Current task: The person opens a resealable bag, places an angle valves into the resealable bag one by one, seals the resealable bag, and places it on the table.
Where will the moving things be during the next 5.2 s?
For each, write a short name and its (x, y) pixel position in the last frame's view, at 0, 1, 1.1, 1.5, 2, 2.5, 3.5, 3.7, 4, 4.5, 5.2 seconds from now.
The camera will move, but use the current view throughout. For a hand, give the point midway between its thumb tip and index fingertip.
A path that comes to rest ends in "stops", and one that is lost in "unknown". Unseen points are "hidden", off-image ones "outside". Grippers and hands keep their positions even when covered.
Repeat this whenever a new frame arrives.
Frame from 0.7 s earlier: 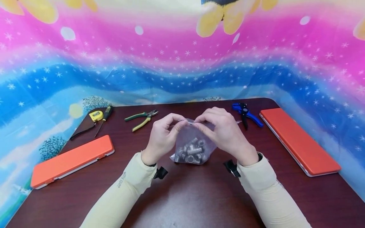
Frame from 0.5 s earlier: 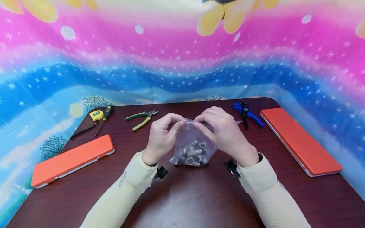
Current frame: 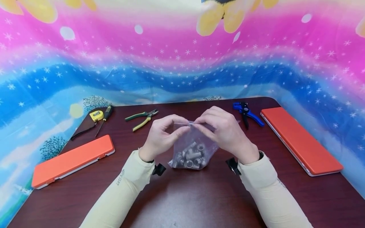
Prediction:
clear resealable bag of metal angle valves: (192, 147) (187, 151) (187, 151) (187, 149) (187, 152) (185, 151) (184, 148) (185, 147) stops
left hand: (185, 126) (182, 132) (181, 132) (176, 130) (183, 134) (180, 132) (176, 127) (175, 125) (174, 126) (170, 123) (162, 123)
right hand: (191, 126) (189, 132) (191, 132) (196, 130) (188, 135) (191, 132) (200, 127) (202, 126) (204, 123) (212, 120) (212, 119)

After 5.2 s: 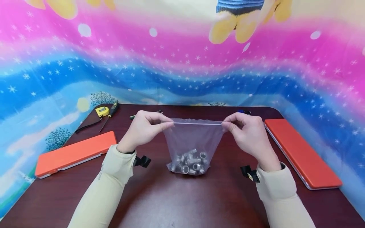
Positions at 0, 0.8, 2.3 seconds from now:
clear resealable bag of metal angle valves: (192, 147) (197, 174) (195, 148)
left hand: (171, 125) (175, 136) (176, 138)
right hand: (220, 124) (222, 136) (204, 137)

